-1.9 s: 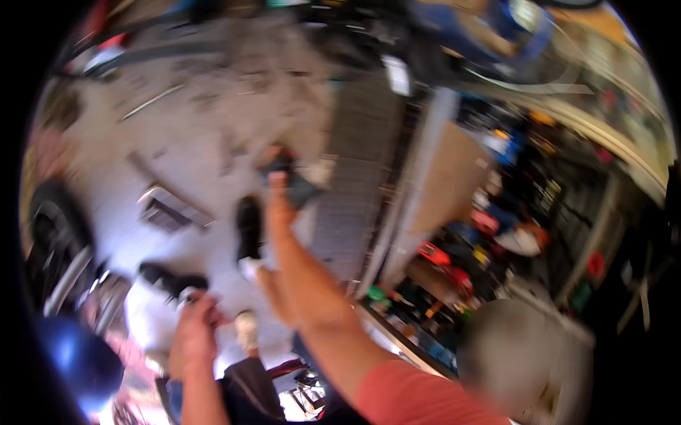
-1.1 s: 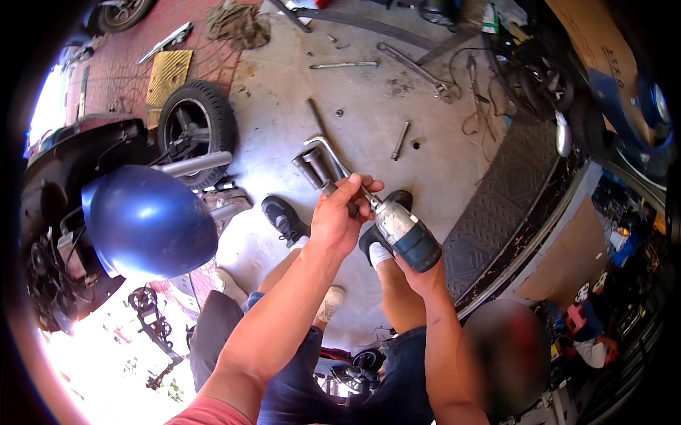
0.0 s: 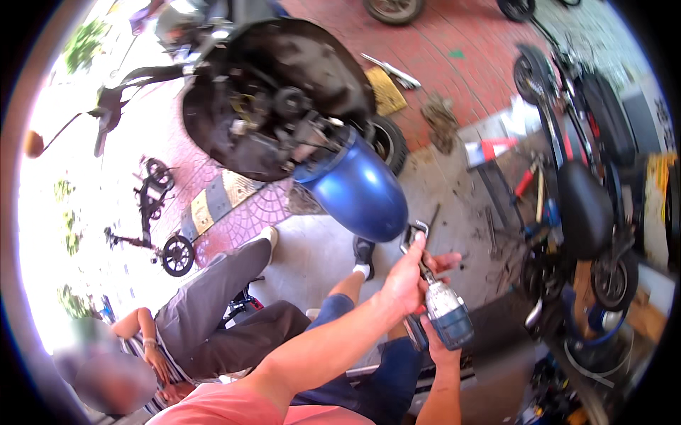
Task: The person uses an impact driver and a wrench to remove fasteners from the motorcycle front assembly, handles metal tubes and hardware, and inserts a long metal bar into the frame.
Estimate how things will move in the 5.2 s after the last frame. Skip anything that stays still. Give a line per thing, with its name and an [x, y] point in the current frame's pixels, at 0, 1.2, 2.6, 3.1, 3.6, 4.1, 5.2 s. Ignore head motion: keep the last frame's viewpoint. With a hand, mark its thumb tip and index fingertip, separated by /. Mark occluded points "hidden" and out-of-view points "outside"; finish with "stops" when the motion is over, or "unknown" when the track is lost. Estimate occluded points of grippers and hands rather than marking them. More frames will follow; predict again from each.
blue and silver cordless impact driver: [445, 313] [298, 103] [275, 91] [285, 87] [294, 85] [298, 83] [300, 80]
deep metal socket: [427, 273] [258, 87] [241, 83] [247, 74] [254, 75] [255, 74] hidden
left hand: [418, 234]/[424, 267] [145, 167]/[159, 158] [231, 87]/[238, 79] [235, 88]/[239, 82] [235, 84]/[240, 74] [237, 88]/[242, 77] [199, 169]/[206, 160]
right hand: [422, 320]/[431, 307] [279, 123]/[291, 126] [261, 115]/[274, 90] [270, 114]/[281, 87] [278, 110]/[292, 81] [280, 110]/[294, 87] [298, 105]/[324, 82]

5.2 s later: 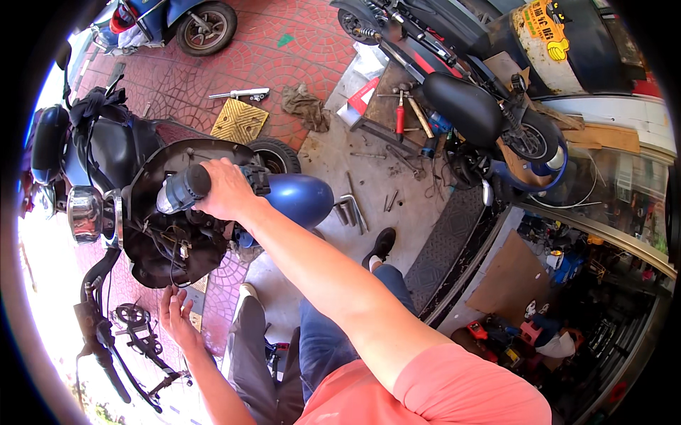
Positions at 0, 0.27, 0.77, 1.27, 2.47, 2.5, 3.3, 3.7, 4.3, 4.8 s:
blue and silver cordless impact driver: [184, 190] [201, 186] stops
left hand: [171, 297]/[168, 286] [191, 301]/[188, 291] [250, 328]/[246, 321] [338, 348]/[330, 346] [381, 331]/[381, 329] [380, 331]/[382, 332] [516, 278]/[509, 276] [544, 250]/[541, 247] [623, 200]/[629, 194] [627, 186]/[632, 185]
right hand: [197, 208]/[199, 175] [221, 208]/[225, 164] [451, 260]/[460, 259] [478, 280]/[477, 277] [500, 313]/[499, 313] [502, 315]/[501, 316] [505, 343]/[502, 345] [527, 333]/[524, 334] [551, 285]/[550, 286] [579, 236]/[576, 235]

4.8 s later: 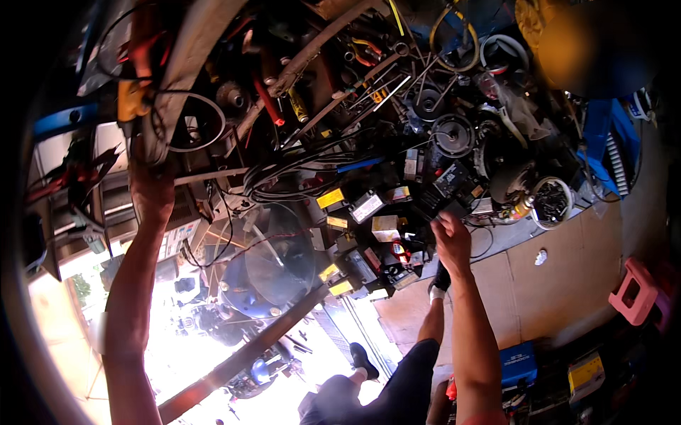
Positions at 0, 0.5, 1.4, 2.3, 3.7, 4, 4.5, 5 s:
silver ratchet wrench: hidden hidden hidden [340, 248] [355, 415] [331, 419] [264, 403] [248, 391]
left hand: [161, 160]/[140, 138] [167, 164]/[138, 145] [179, 158]/[143, 139] [213, 162]/[183, 138] [359, 416]/[360, 416] [333, 419]/[332, 417] [266, 405]/[270, 403] [250, 393]/[250, 392]
right hand: [432, 224]/[439, 216] [279, 133]/[280, 127] [271, 120]/[276, 116] [362, 284]/[362, 281] [265, 376]/[267, 372] [246, 385]/[248, 380] [248, 385]/[251, 381] [240, 377]/[242, 374]

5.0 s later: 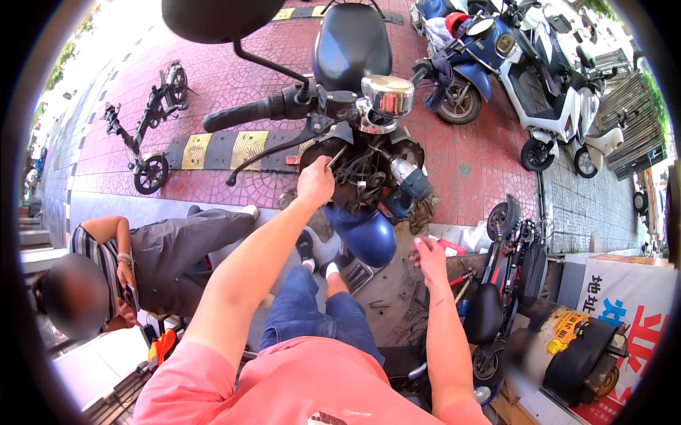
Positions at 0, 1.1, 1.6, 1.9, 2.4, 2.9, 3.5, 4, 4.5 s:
blue and silver cordless impact driver: [411, 180] [415, 184] [416, 186] [416, 184] [414, 187] [419, 200] [431, 341] [403, 368] [394, 349]
deep metal socket: [383, 155] [387, 157] [388, 160] [388, 159] [386, 158] [389, 168] [443, 301] [426, 351] [414, 342]
silver ratchet wrench: [335, 157] hidden hidden [342, 160] [335, 174] [339, 207] [360, 280] [375, 292] [389, 294]
left hand: [327, 168]/[328, 162] [345, 153]/[347, 159] [339, 162]/[345, 160] [338, 163]/[346, 162] [325, 185]/[337, 181] [325, 222]/[337, 220] [341, 279]/[346, 285] [365, 291]/[364, 294] [381, 292]/[381, 292]
right hand: [417, 240]/[415, 240] [392, 197]/[396, 195] [395, 200]/[398, 194] [395, 196]/[396, 193] [393, 197]/[394, 195] [399, 210]/[398, 205] [413, 330]/[418, 322] [397, 356]/[404, 358] [391, 339]/[396, 342]

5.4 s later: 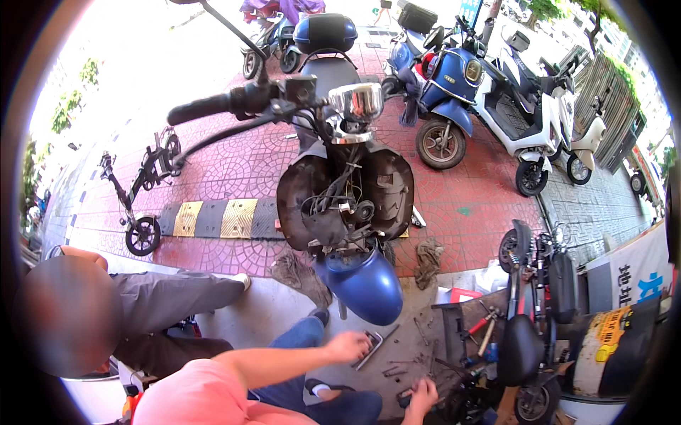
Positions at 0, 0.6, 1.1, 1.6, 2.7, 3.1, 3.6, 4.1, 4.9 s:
scooter with blue fender and open front: [346, 197] [342, 190] [332, 151] [336, 155] [335, 160] [337, 166] [336, 167] [337, 170] [338, 174]
left hand: [364, 345]/[367, 347] [225, 148]/[238, 151] [272, 87]/[289, 82] [279, 89]/[299, 88] [287, 89]/[297, 84] [285, 100]/[302, 98] [285, 103]/[302, 97] [288, 100]/[294, 95] [276, 90]/[298, 91]
right hand: [420, 379]/[419, 376] [366, 200]/[365, 199] [364, 196]/[365, 193] [367, 192]/[367, 193] [359, 195]/[359, 193] [359, 192]/[361, 189] [359, 194]/[361, 192] [359, 200]/[362, 197] [373, 201]/[375, 201]

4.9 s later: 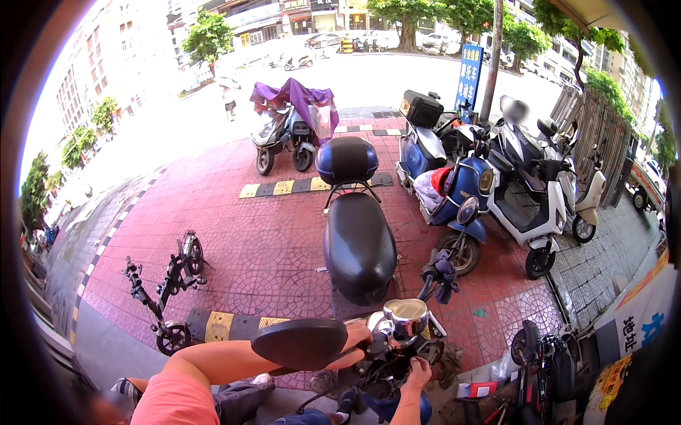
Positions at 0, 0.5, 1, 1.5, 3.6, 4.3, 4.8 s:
small metal bolt: [411, 359] [413, 402] outside outside outside hidden hidden
scooter with blue fender and open front: [385, 348] [384, 352] [386, 356] [386, 356] [386, 356] [334, 331] [356, 355]
left hand: [358, 353]/[370, 343] [360, 362]/[357, 344] outside outside outside [302, 319]/[281, 305] [334, 343]/[307, 328]
right hand: [411, 359]/[413, 358] [407, 401]/[411, 399] outside outside outside outside outside

